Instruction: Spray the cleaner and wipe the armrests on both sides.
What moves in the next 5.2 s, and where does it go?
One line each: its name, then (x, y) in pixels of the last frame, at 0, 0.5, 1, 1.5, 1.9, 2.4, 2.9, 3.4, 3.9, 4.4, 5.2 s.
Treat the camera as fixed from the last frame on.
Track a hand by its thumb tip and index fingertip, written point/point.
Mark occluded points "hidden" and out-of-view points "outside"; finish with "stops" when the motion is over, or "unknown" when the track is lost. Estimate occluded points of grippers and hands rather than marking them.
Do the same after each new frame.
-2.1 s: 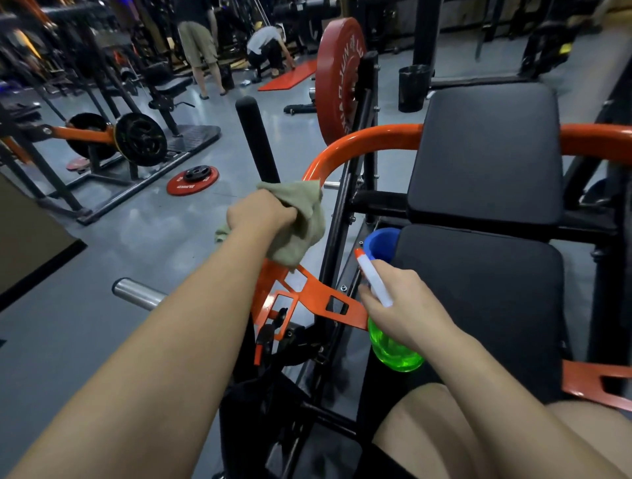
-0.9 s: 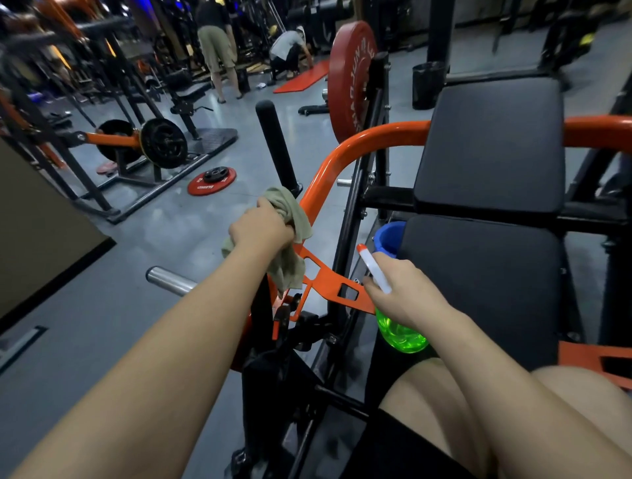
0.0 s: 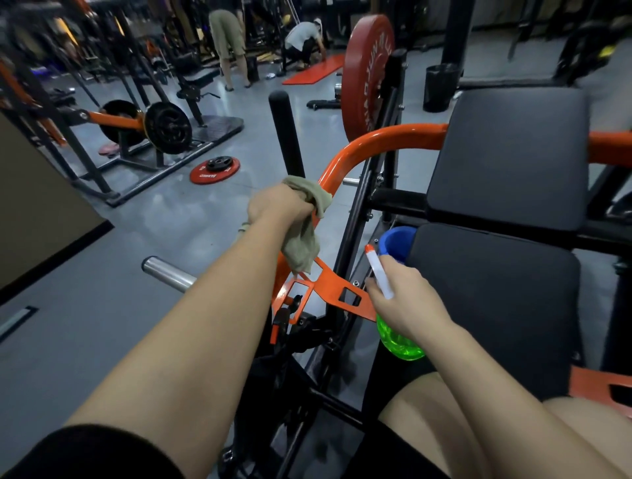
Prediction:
pale green cloth: (302, 223) (293, 234) (299, 227) (310, 220) (294, 234) (288, 225) (270, 266) (271, 300) (280, 265) (273, 249) (282, 243)
green spray bottle: (395, 322) (399, 334) (386, 325) (391, 324) (393, 329) (396, 328) (395, 331) (392, 332) (393, 334) (388, 326) (385, 330)
left hand: (309, 200)/(292, 206) (289, 222)/(263, 213) (301, 206)/(290, 207) (308, 194)/(292, 195) (285, 222)/(265, 214) (279, 223)/(267, 219) (279, 288)/(254, 277) (283, 310)/(265, 299) (283, 264)/(255, 253) (262, 253)/(263, 245) (276, 229)/(255, 221)
right hand: (375, 277)/(383, 287) (381, 284)/(389, 294) (364, 274)/(372, 277) (371, 272)/(371, 273) (374, 279)/(376, 275) (372, 279)/(377, 275) (367, 280)/(374, 281) (367, 282)/(372, 284) (364, 285)/(369, 286) (369, 279)/(375, 286) (358, 283)/(368, 292)

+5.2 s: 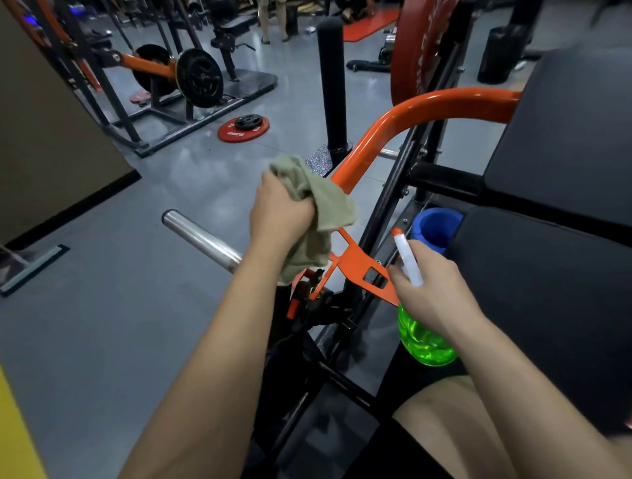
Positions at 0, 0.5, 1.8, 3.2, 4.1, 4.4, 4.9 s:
pale green cloth: (314, 209) (335, 191) (289, 253) (214, 271) (227, 265) (230, 262) (219, 256)
green spray bottle: (423, 322) (419, 314) (314, 343) (271, 339) (273, 358) (272, 359) (274, 363)
left hand: (309, 192)/(286, 181) (351, 160)/(339, 164) (286, 278)/(281, 263) (200, 260)/(204, 275) (255, 257)/(254, 262) (256, 253)/(254, 256) (244, 264)/(249, 247)
right hand: (397, 266)/(408, 276) (391, 262)/(392, 269) (291, 287)/(296, 287) (231, 299)/(246, 299) (248, 301)/(272, 307) (245, 302)/(267, 312) (250, 304)/(260, 318)

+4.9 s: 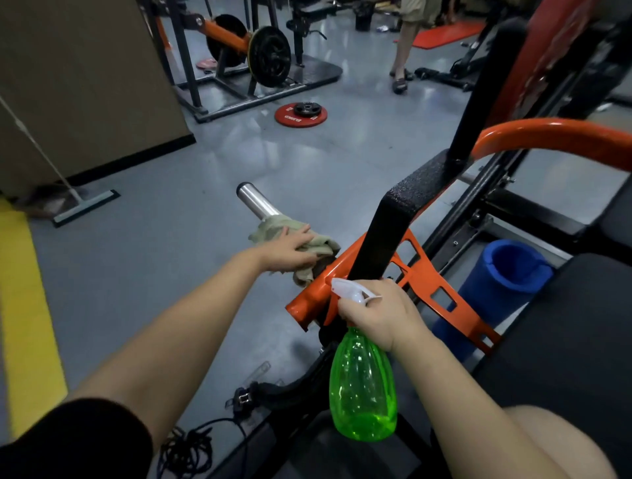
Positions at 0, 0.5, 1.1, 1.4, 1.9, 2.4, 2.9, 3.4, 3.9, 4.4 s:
pale green cloth: (294, 241) (303, 251) (301, 241) (304, 247) (305, 245) (306, 243) (294, 239) (292, 235) (292, 236) (278, 224)
left hand: (319, 255)/(323, 239) (320, 260)/(330, 258) (306, 258)/(310, 246) (308, 265)/(318, 242) unknown
right hand: (343, 302)/(351, 319) (342, 301)/(353, 314) (343, 300)/(360, 311) (346, 300)/(368, 307) stops

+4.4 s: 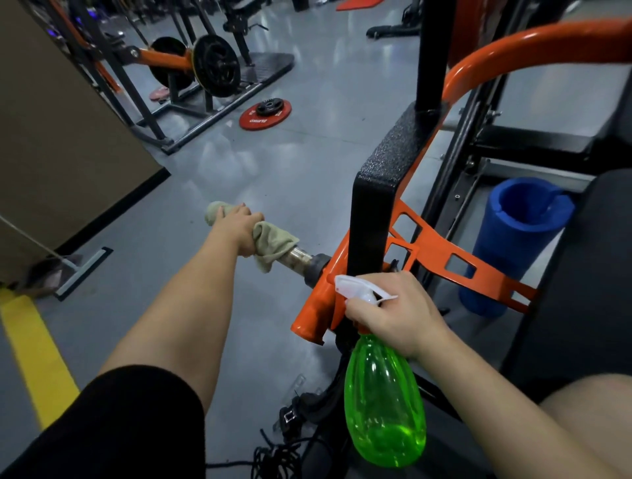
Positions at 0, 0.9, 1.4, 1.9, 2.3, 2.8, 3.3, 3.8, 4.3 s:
pale green cloth: (263, 237) (258, 241) (253, 235) (290, 257) (265, 241) (280, 249) (269, 244) (298, 257) (300, 262)
green spray bottle: (381, 383) (374, 382) (370, 377) (369, 377) (368, 378) (369, 379) (369, 380) (369, 378) (381, 417)
left hand: (250, 249)/(257, 226) (257, 216)/(264, 222) (238, 208)/(258, 214) (320, 248)/(329, 256) (284, 240)/(261, 246) (265, 223)/(221, 208) (258, 215)/(232, 230) (307, 239)/(282, 253) (309, 270)/(317, 290)
right hand: (350, 305)/(371, 312) (352, 298)/(376, 311) (354, 297)/(376, 310) (352, 297)/(376, 309) (351, 300)/(375, 310) (355, 301)/(380, 313) (354, 303)/(379, 315) (354, 304)/(379, 315) (358, 341)/(394, 349)

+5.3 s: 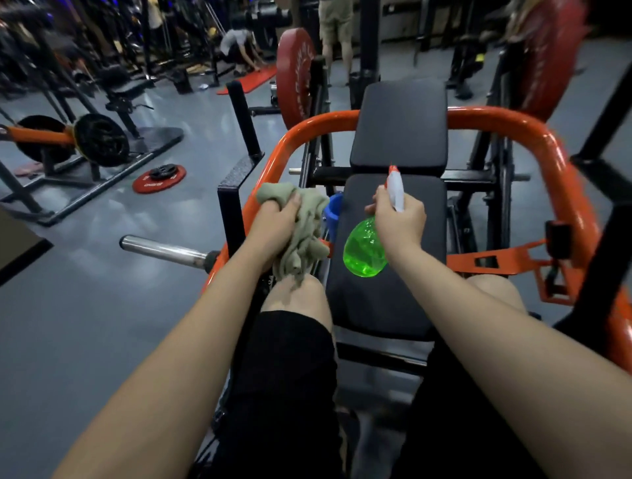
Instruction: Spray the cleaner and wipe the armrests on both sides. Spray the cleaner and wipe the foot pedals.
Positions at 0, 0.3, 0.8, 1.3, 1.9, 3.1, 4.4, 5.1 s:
pale green cloth: (300, 225) (313, 244) (345, 202) (340, 93) (59, 10) outside hidden outside
green spray bottle: (370, 235) (388, 239) (386, 219) (357, 88) outside outside hidden hidden
left hand: (297, 194)/(302, 206) (314, 212)/(314, 226) (336, 181)/(341, 198) (333, 89)/(336, 87) outside outside unknown
right hand: (383, 188)/(372, 206) (387, 192)/(381, 211) (365, 198)/(364, 203) (346, 82)/(357, 83) outside outside unknown

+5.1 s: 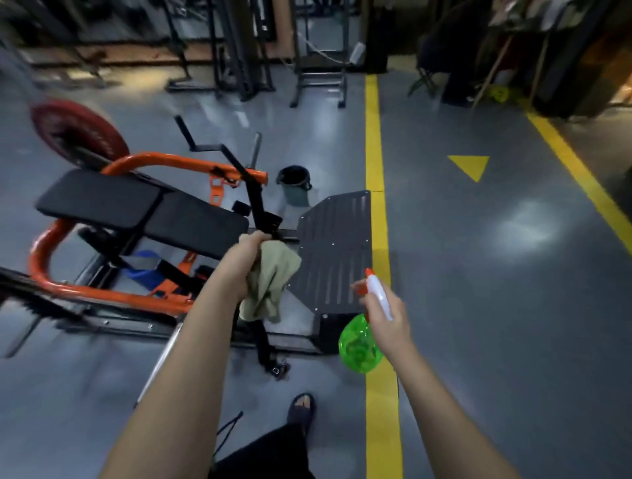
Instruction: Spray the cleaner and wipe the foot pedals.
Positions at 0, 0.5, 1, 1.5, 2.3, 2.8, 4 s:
pale green cloth: (269, 278) (255, 214) (300, 174) (349, 146) (332, 135) (339, 144) (360, 227)
green spray bottle: (363, 332) (377, 304) (415, 252) (449, 204) (435, 151) (416, 145) (389, 223)
left hand: (273, 236)/(274, 247) (248, 182)/(255, 191) (292, 145)/(296, 155) (337, 119)/(343, 126) (320, 113)/(320, 124) (325, 128)/(328, 137) (354, 223)/(358, 231)
right hand: (366, 295)/(355, 294) (376, 256)/(371, 273) (411, 213)/(410, 231) (427, 182)/(436, 183) (408, 141)/(417, 144) (392, 141)/(399, 145) (379, 220)/(382, 219)

